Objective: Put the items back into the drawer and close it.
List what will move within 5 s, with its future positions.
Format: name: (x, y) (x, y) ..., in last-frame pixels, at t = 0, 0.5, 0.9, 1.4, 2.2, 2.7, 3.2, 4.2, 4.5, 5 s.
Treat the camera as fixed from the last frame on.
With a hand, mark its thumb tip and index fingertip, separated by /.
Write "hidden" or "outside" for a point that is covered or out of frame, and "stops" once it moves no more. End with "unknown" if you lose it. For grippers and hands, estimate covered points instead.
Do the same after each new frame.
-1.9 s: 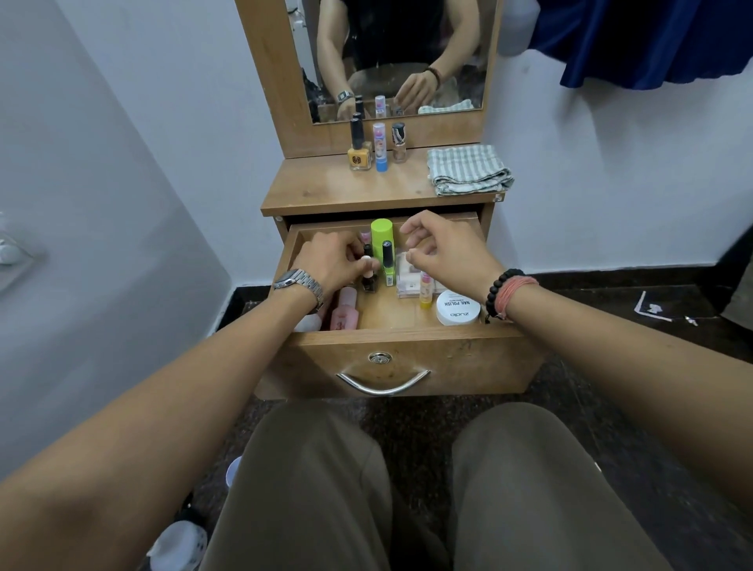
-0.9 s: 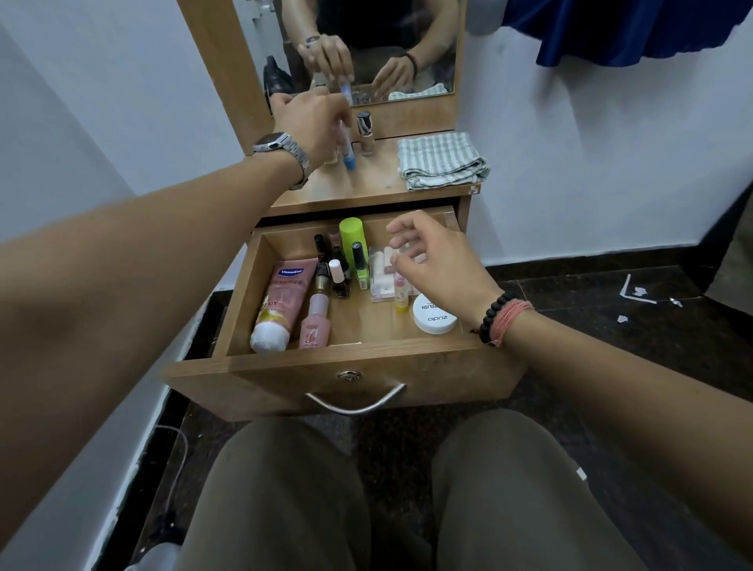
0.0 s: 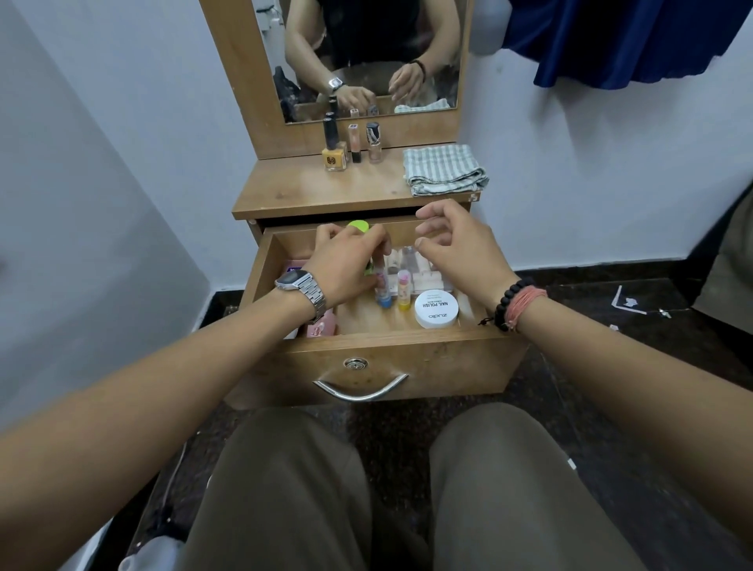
yellow nail polish with black cap: (334, 153) (334, 153) (337, 154) (335, 153) (343, 293) stops
beige nail polish with black cap: hidden hidden hidden hidden (336, 146) (336, 146) (336, 146) (331, 164) (355, 263) (361, 289)
left hand: (380, 273)/(384, 249) (384, 221)/(376, 198) (330, 139)/(329, 103) (332, 125)/(327, 113) (352, 272)/(332, 264) (351, 267)/(323, 265) (325, 149)/(320, 158) (325, 128)/(321, 120) (357, 234)/(350, 227) (364, 265)/(360, 255)
right hand: (420, 238)/(418, 215) (420, 244)/(417, 220) (414, 247)/(409, 221) (418, 240)/(416, 214) (410, 225)/(405, 200) (406, 233)/(402, 208) (403, 253)/(396, 236) (405, 256)/(399, 238) (407, 259)/(403, 241) (408, 263)/(402, 245)

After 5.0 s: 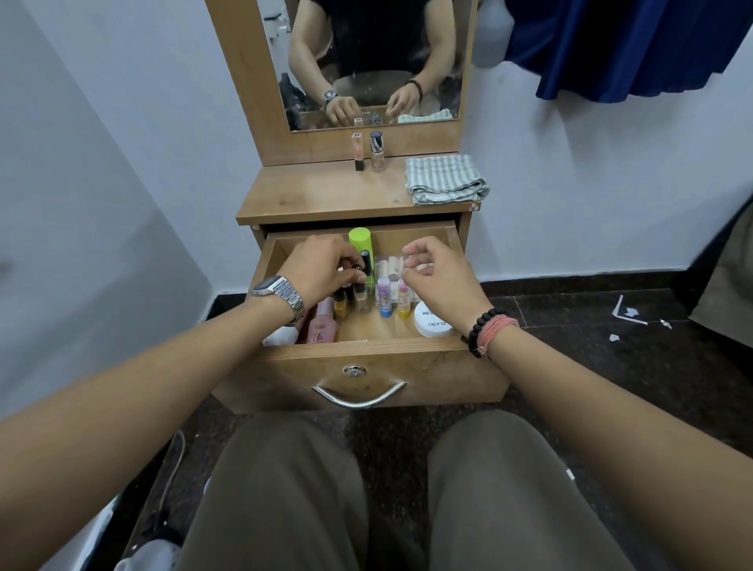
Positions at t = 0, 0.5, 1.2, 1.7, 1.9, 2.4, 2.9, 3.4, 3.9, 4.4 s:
peach lip gloss tube with black end: (358, 152) (358, 152) (358, 152) (358, 152) (361, 154) (354, 213) (346, 316) stops
left hand: (365, 273)/(360, 263) (366, 280)/(362, 269) (371, 254)/(361, 252) (352, 145)/(357, 125) (355, 143)/(360, 139) (352, 205)/(347, 195) (346, 316)/(345, 295) (351, 317)/(351, 296) (349, 310)/(351, 292) (373, 172)/(373, 122)

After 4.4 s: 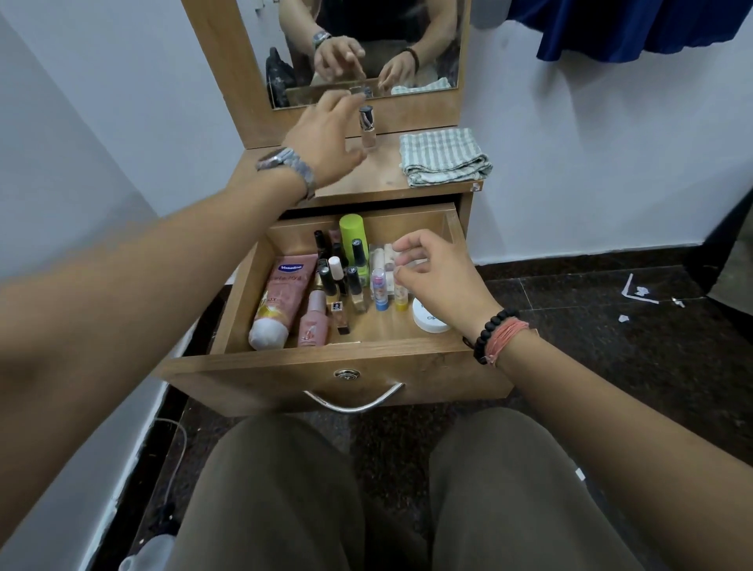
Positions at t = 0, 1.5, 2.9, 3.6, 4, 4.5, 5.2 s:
clear bottle with silver cap: (368, 127) (391, 229) (343, 329) (305, 271) (305, 271) (305, 271) hidden
wooden drawer with metal handle: (349, 379) (349, 379) (349, 379) (346, 364) (349, 314) (352, 280) (353, 232)
left hand: (363, 150)/(361, 93) (397, 232)/(391, 215) (287, 285)/(292, 295) (263, 364)/(211, 250) (269, 315)/(265, 239) (294, 326)/(300, 253) (316, 285)/(308, 222)
right hand: (399, 269)/(393, 249) (381, 240)/(388, 228) (366, 299)/(351, 289) (418, 362)/(419, 230) (419, 302)/(414, 208) (437, 304)/(396, 248) (413, 285)/(420, 216)

